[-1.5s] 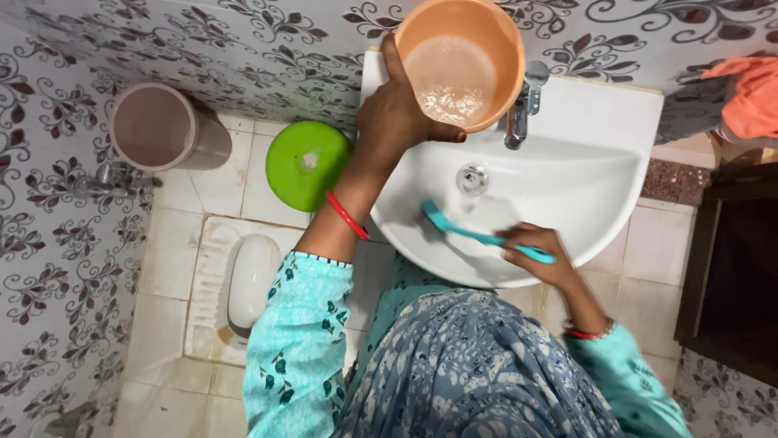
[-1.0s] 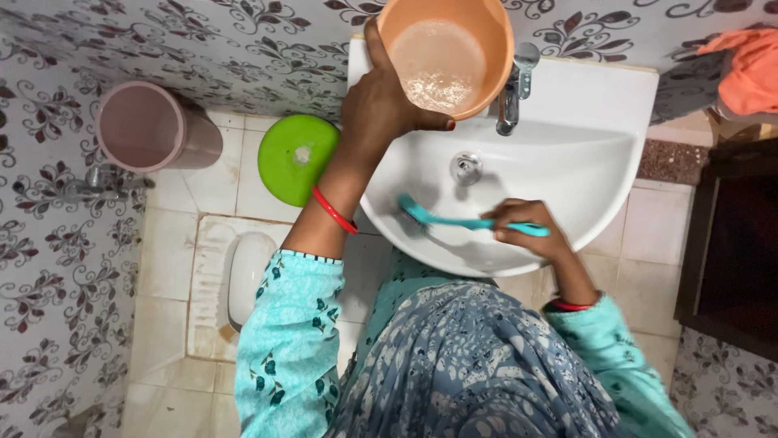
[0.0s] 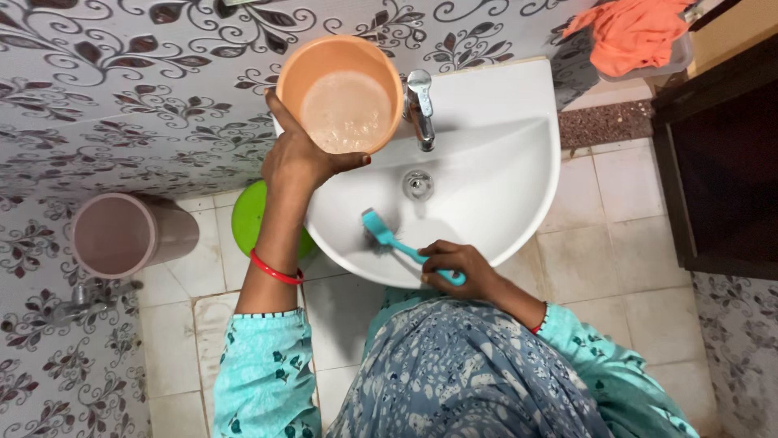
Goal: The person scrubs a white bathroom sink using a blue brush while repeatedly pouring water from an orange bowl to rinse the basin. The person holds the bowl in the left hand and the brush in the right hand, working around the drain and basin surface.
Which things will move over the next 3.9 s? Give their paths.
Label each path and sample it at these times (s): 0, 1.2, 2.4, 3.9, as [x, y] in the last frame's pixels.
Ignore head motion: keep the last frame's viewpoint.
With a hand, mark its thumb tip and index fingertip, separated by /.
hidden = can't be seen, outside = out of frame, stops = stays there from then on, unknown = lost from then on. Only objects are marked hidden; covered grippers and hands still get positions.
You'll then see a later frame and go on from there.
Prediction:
blue scrub brush: [410, 251] [454, 219] [487, 192] [504, 223]
orange plastic bowl: [340, 96] [334, 109] [337, 108] [345, 124]
left hand: [364, 163]/[258, 90] [368, 170]/[261, 88] [371, 165]/[263, 85] [362, 176]/[321, 131]
right hand: [430, 276]/[428, 271] [455, 258]/[457, 254] [490, 224]/[494, 223] [510, 242]/[511, 234]

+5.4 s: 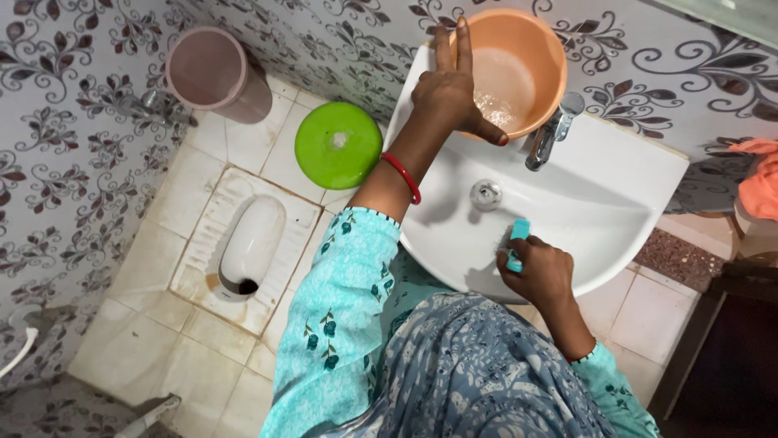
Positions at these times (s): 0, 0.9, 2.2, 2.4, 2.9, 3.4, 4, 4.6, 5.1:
blue scrub brush: [517, 245] [503, 227] [470, 210] [475, 227] [505, 216] [488, 234] [499, 218] [467, 230] [468, 222]
left hand: [498, 146]/[453, 23] [493, 148]/[451, 16] [492, 141]/[447, 13] [494, 140]/[450, 13] [506, 138]/[463, 6] [505, 139]/[463, 9] [500, 142]/[456, 15] [493, 146]/[450, 21] [499, 132]/[458, 8]
right hand: [494, 255]/[498, 248] [486, 266]/[488, 255] [471, 252]/[461, 232] [471, 270]/[462, 251] [480, 250]/[482, 238] [473, 270]/[473, 257] [488, 261]/[483, 249] [467, 258]/[467, 249] [468, 255]/[468, 234]

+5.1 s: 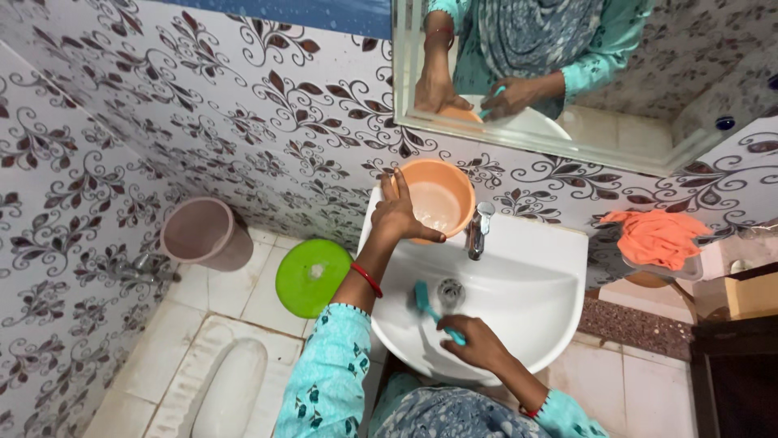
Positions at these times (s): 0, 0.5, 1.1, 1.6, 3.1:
blue scrub brush: [436, 315] [427, 334] [442, 327] [461, 343] [476, 338]
left hand: [439, 241]/[392, 170] [444, 244]/[391, 172] [446, 221]/[395, 168] [434, 199]/[396, 169] [403, 198]/[390, 173]
right hand: [443, 344]/[439, 327] [439, 357]/[433, 345] [441, 345]/[442, 339] [462, 361]/[464, 356] [472, 356]/[477, 354]

